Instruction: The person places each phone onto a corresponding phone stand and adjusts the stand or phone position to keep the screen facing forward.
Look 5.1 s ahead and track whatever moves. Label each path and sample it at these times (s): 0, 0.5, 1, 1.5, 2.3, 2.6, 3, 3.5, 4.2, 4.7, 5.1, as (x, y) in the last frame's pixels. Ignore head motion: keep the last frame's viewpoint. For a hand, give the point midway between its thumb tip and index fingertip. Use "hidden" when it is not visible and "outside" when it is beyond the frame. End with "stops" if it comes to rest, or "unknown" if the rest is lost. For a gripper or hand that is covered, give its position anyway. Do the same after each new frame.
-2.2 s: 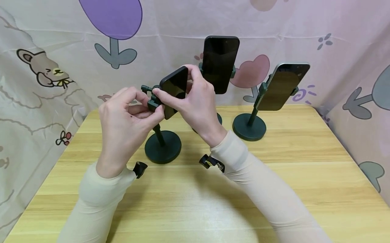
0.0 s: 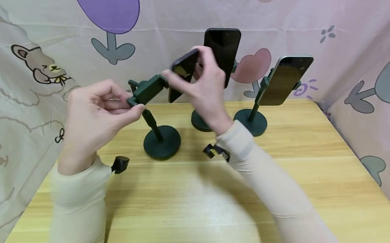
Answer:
black smartphone: (183, 74) (186, 72) (168, 78) (163, 78) (170, 77) (168, 62) (159, 50) (156, 54) (156, 68) (155, 73) (155, 73)
dark green phone stand: (152, 122) (152, 125) (150, 121) (148, 122) stops
left hand: (134, 106) (136, 108) (137, 102) (140, 104) (139, 106) (138, 104) (137, 105) (138, 103) (137, 103) (131, 105) (129, 94)
right hand: (168, 66) (176, 64) (159, 69) (150, 73) (165, 61) (163, 47) (157, 36) (143, 42) (147, 60) stops

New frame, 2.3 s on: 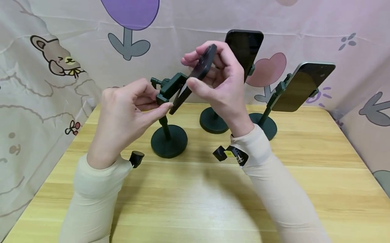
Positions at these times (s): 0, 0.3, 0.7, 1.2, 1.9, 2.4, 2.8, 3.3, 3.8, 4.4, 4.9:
black smartphone: (193, 78) (192, 63) (186, 51) (182, 54) (178, 68) (176, 72) (176, 72) (177, 72) (172, 83) (171, 88) (172, 89)
left hand: (157, 104) (156, 103) (155, 103) (155, 102) (154, 102) (149, 103) (145, 92) (153, 96) (155, 96) (156, 95) (159, 91)
right hand: (189, 61) (189, 47) (185, 35) (170, 42) (169, 59) (167, 62) (166, 60) (168, 56) (163, 67) (162, 75) (161, 74)

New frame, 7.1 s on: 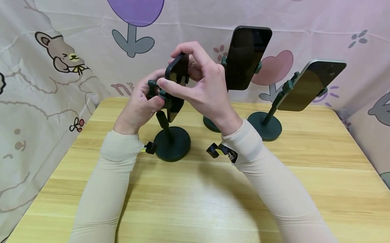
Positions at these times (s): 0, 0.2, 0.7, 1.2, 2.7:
black smartphone: (176, 86) (176, 86) (177, 83) (177, 85) (153, 74)
dark green phone stand: (165, 124) (162, 124) (160, 124) (163, 125) (163, 108)
left hand: (163, 86) (163, 86) (165, 87) (164, 85) (159, 108)
right hand: (164, 68) (162, 68) (164, 66) (167, 68) (216, 105)

